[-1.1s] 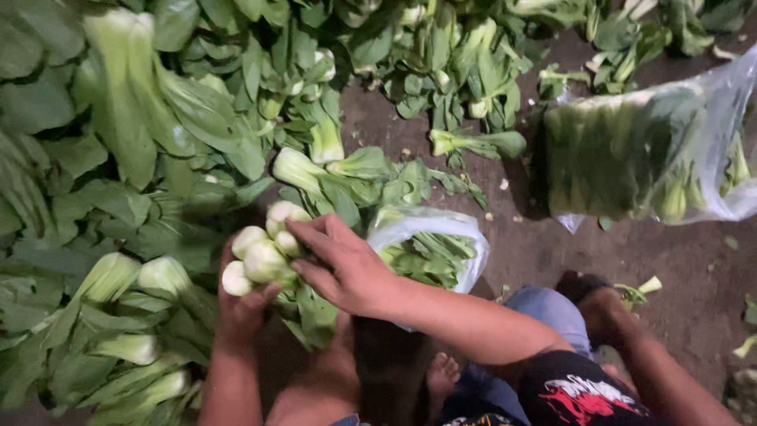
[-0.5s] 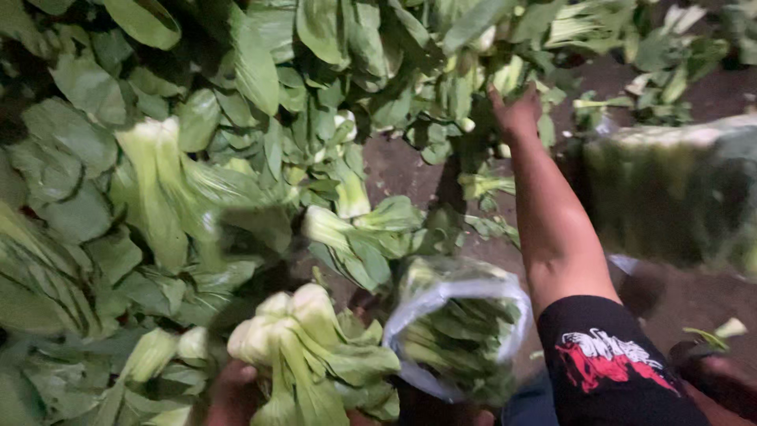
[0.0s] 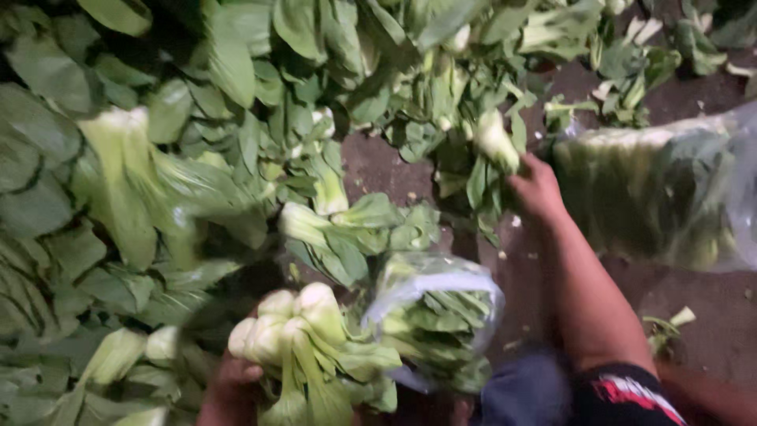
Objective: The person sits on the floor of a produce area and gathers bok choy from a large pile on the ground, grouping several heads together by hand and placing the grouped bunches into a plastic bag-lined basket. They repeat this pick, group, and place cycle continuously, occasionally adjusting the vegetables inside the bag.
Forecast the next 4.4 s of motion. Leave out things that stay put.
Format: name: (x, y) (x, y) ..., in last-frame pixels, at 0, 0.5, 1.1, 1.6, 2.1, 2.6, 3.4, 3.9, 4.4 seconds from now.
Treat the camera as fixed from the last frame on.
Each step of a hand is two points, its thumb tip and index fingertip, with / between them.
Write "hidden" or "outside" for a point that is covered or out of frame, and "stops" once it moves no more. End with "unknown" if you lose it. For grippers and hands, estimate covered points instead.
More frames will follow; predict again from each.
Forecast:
bunch of bok choy: (302, 349) (332, 362) (332, 366) (368, 336) (362, 340) (415, 315) (461, 337) (404, 329) (400, 335)
pair of small bok choy heads: (493, 154) (482, 240) (487, 231) (502, 314) (392, 355) hidden hidden hidden hidden
open plastic bag with rolled rim: (432, 317) (432, 317) (432, 317) (432, 317) (432, 317) (432, 317) (421, 300) stops
left hand: (267, 347)/(259, 296) (308, 351)/(300, 292) (318, 364)/(307, 295) (343, 371)/(330, 278) (344, 371)/(327, 293) (376, 324)/(361, 271) (431, 376)/(399, 303) (351, 326)/(344, 312) (351, 345)/(346, 332)
right hand: (507, 179)/(508, 158) (481, 264)/(473, 239) (470, 234)/(481, 209) (480, 295)/(510, 245) (422, 329)/(418, 262) (462, 380)/(480, 240) (462, 380)/(497, 279) (423, 361)/(412, 297) (414, 364)/(395, 299)

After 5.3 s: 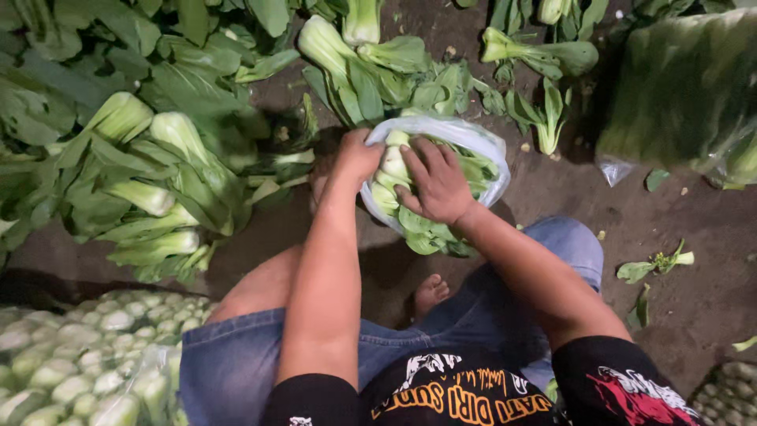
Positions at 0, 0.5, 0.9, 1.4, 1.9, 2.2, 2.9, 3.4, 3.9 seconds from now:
bunch of bok choy: (408, 189) (418, 206) (420, 196) (421, 192) (429, 178) (436, 166) (441, 175) (430, 183) (426, 175)
left hand: (380, 138)/(377, 133) (384, 138)/(382, 121) (372, 186)/(368, 178) (364, 195)/(363, 191) (366, 200)/(365, 197) (377, 161)/(360, 149) (382, 143)/(381, 136) (364, 185)/(366, 182) (375, 169)/(358, 153)
right hand: (399, 189)/(406, 146) (398, 179)/(402, 141) (396, 203)/(395, 150) (391, 217)/(382, 167) (382, 212)/(375, 183) (396, 209)/(377, 174) (390, 190)/(391, 152) (384, 208)/(385, 187) (386, 221)/(368, 192)

